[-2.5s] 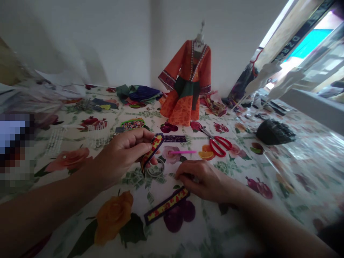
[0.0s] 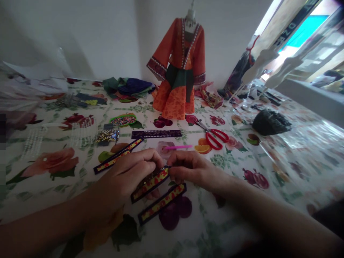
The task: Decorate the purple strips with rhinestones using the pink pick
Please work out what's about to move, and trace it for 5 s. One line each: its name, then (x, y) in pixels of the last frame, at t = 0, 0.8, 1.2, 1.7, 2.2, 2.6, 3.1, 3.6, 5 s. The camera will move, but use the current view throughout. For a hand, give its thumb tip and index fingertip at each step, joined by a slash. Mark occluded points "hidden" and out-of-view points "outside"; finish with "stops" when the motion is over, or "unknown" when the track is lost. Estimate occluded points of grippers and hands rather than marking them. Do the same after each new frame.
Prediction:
purple strip with yellow floral center: (151, 184) (154, 190) (155, 191) (155, 192) (155, 193) (155, 193) stops
left hand: (154, 159)/(159, 169) (165, 175)/(159, 180) (165, 175)/(159, 180) (163, 176)/(158, 182) (164, 177)/(159, 183) (164, 176)/(159, 182) (162, 176)/(159, 183) (164, 172)/(159, 182) (162, 167)/(159, 180)

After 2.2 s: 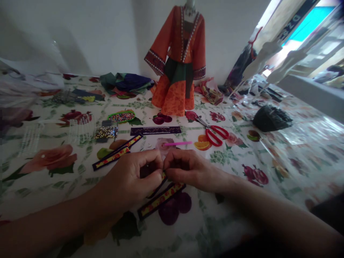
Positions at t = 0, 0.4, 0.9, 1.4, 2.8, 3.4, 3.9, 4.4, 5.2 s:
purple strip with yellow floral center: (154, 189) (154, 189) (153, 190) (153, 189) (151, 190) (150, 193) (147, 194) (150, 185) (151, 179)
left hand: (163, 173)/(158, 180) (163, 172)/(158, 179) (161, 172)/(157, 179) (163, 169)/(158, 178) (161, 163)/(158, 176) (164, 165)/(158, 176) (165, 167)/(158, 173) (165, 167)/(161, 171) (163, 173)/(160, 169)
right hand: (165, 176)/(168, 175) (165, 175)/(169, 174) (165, 176)/(169, 174) (165, 175)/(168, 174) (165, 174)/(168, 172) (164, 173)/(169, 170) (161, 171)/(166, 168) (165, 165)/(168, 162) (175, 162)/(173, 155)

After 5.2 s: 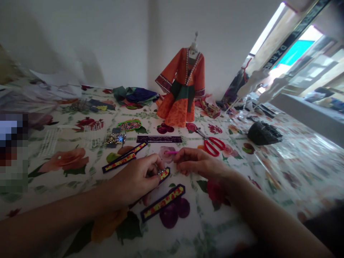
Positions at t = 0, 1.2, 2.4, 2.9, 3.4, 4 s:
purple strip with yellow floral center: (155, 183) (152, 182) (154, 179) (158, 177) (163, 177) (165, 179)
pink rhinestone pick: (173, 153) (173, 153) (178, 152) (195, 141) (162, 142) (162, 143)
left hand: (166, 178)/(163, 174) (146, 199)/(162, 192) (162, 190)/(165, 189) (164, 192)/(167, 193) (164, 197)/(167, 197) (169, 194)/(168, 196)
right hand: (177, 168)/(175, 161) (175, 188)/(165, 186) (185, 153)/(181, 153) (189, 146)/(190, 147) (155, 146)/(154, 146) (155, 148)/(156, 152)

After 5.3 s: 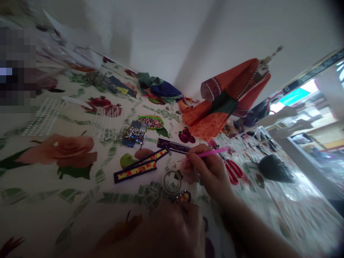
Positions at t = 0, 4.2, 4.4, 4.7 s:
purple strip with yellow floral center: (180, 198) (179, 197) (179, 198) (171, 204)
pink rhinestone pick: (206, 153) (219, 157) (227, 174) (229, 191)
left hand: (183, 221)/(185, 219) (188, 228)/(183, 225) (190, 231)/(186, 225) (192, 231)/(188, 220)
right hand: (189, 153)/(188, 160) (198, 158)/(199, 167) (205, 173)/(203, 178) (204, 187)/(203, 192)

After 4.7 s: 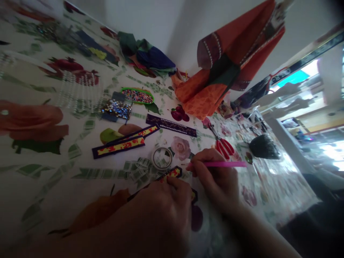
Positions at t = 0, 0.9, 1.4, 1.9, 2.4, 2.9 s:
pink rhinestone pick: (219, 164) (223, 180) (217, 176) (220, 178) (223, 181) (216, 176)
left hand: (181, 201)/(177, 192) (181, 203)/(186, 193) (185, 204)/(187, 186) (184, 203)/(188, 186) (188, 217)/(188, 197) (184, 220)/(184, 204)
right hand: (194, 162)/(192, 166) (197, 174)/(195, 175) (192, 171)/(189, 174) (194, 173)/(192, 174) (196, 173)/(192, 176) (192, 171)/(189, 174)

